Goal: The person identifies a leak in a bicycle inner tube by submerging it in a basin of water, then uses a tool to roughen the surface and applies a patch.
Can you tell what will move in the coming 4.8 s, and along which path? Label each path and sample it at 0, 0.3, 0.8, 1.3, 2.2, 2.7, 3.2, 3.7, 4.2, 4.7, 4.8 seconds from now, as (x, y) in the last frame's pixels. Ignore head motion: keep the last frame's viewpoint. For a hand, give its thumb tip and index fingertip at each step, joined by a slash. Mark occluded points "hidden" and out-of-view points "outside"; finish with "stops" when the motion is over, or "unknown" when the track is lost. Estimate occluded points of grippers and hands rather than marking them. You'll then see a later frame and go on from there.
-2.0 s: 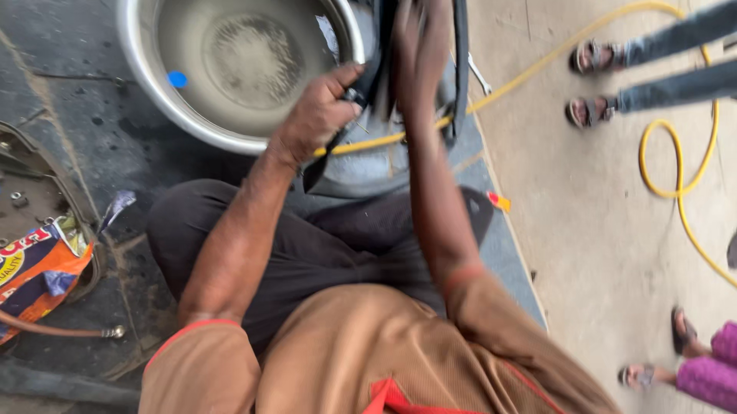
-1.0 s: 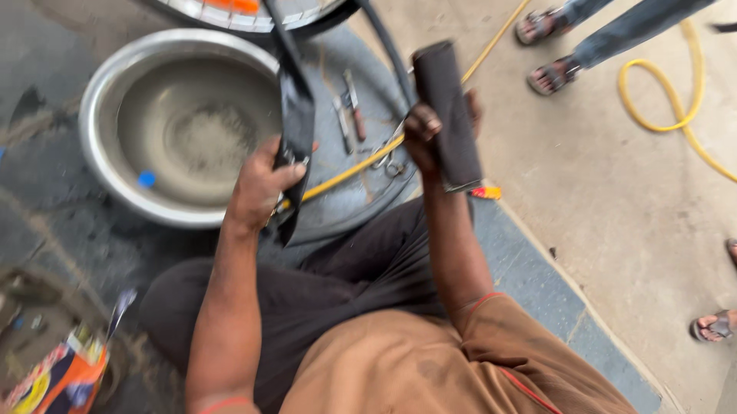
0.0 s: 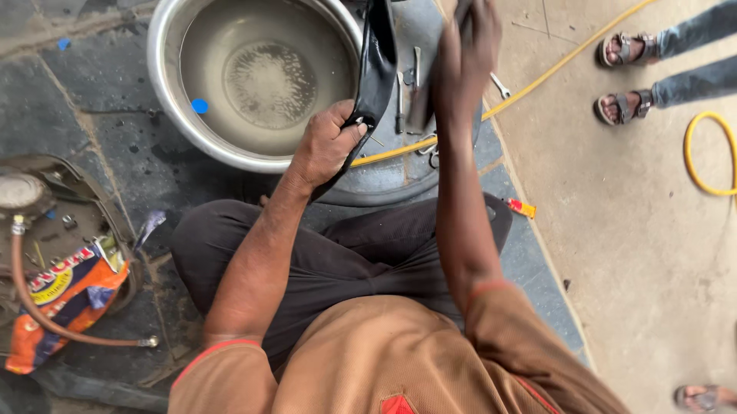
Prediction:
black bicycle inner tube: (378, 63) (373, 59) (368, 52) (372, 53) (378, 35) (364, 52) (370, 53) (368, 49) (377, 67) (375, 63) (383, 55)
flat dark sanding block: (435, 69) (395, 71) (383, 78) (381, 74) (391, 91) (447, 134) (416, 124) (405, 47) (431, 51) (424, 140) (386, 161)
left hand: (361, 125)/(365, 122) (360, 133)/(362, 127) (352, 138)/(374, 101) (358, 142)/(366, 120) (358, 136)/(367, 124) (356, 113)/(351, 64) (360, 129)/(370, 79) (345, 130)/(367, 81) (353, 129)/(374, 89) (354, 139)/(372, 89) (356, 132)/(371, 102)
right hand: (446, 32)/(463, 11) (402, 34)/(420, 9) (382, 44)/(400, 17) (391, 65)/(412, 34) (397, 59)/(428, 27) (452, 102)/(444, 105) (410, 107)/(434, 62) outside outside (423, 116)/(440, 82) (373, 138)/(391, 97)

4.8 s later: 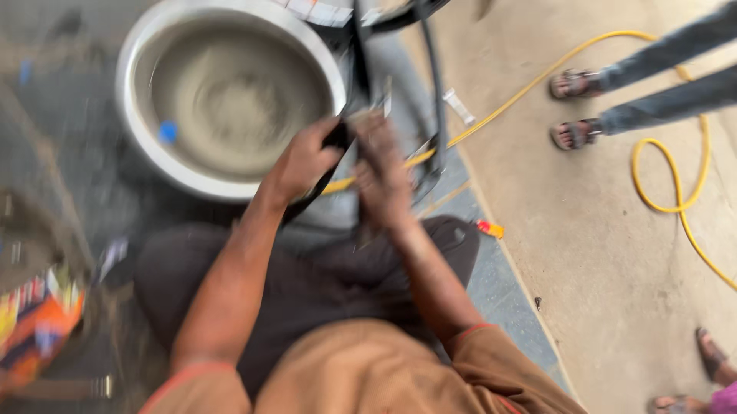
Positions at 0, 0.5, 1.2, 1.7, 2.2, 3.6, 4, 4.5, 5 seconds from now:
black bicycle inner tube: (360, 83) (346, 73) (357, 78) (368, 94) (368, 93) (360, 104) (363, 109) (448, 117) (448, 117)
flat dark sanding block: (366, 178) (356, 172) (409, 82) (428, 107) (401, 159) (371, 222) (371, 222) (371, 222) (371, 212)
metal scissors: (409, 170) (409, 170) (409, 170) (409, 170) hidden (427, 154) (423, 151) (419, 146) (414, 111)
left hand: (337, 151)/(351, 124) (338, 141)/(350, 131) (346, 134)/(353, 131) (349, 148)/(364, 134) (344, 150)/(361, 102) (362, 138)/(351, 111) (373, 143)/(358, 107) (383, 162)/(367, 119) (379, 246)/(388, 209)
right hand: (353, 157)/(369, 119) (365, 127)/(382, 93) (417, 42)/(445, 11) (434, 64)/(446, 48) (416, 107)/(422, 86) (399, 167)/(411, 166) (408, 152)/(414, 156) (414, 144)/(423, 146) (407, 127)/(419, 126)

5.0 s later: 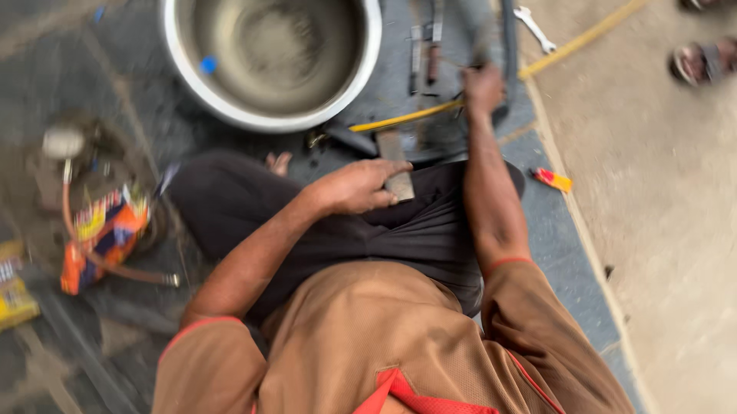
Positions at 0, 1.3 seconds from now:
flat dark sanding block: (395, 164) (346, 229)
metal scissors: (479, 48) (260, 267)
left hand: (391, 202)/(409, 164) (183, 300)/(175, 274)
right hand: (465, 69)/(480, 67) (327, 294)/(314, 284)

